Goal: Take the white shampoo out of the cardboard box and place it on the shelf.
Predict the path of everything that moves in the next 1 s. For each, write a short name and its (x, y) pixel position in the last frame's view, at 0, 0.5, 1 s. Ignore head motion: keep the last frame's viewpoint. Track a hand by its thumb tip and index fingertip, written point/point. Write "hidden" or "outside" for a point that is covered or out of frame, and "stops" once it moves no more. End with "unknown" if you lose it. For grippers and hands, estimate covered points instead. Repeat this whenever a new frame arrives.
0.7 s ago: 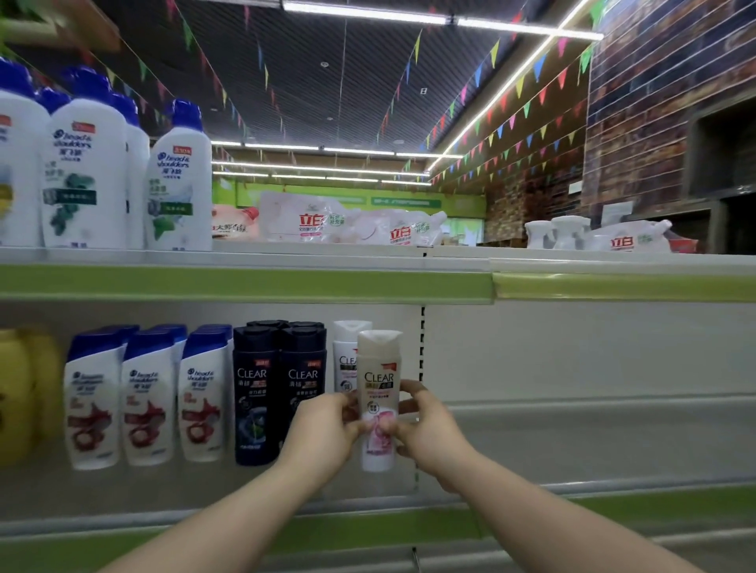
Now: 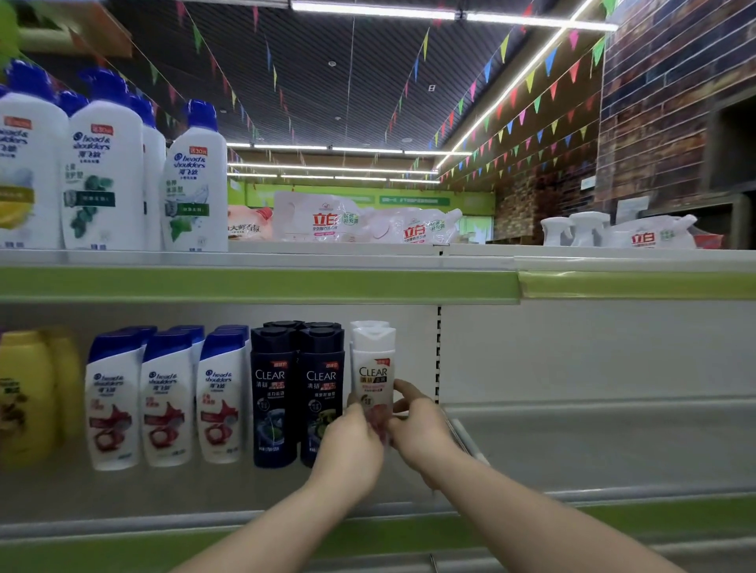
left hand: (365, 416)/(366, 408) (372, 424)/(373, 410) (367, 424)/(370, 393)

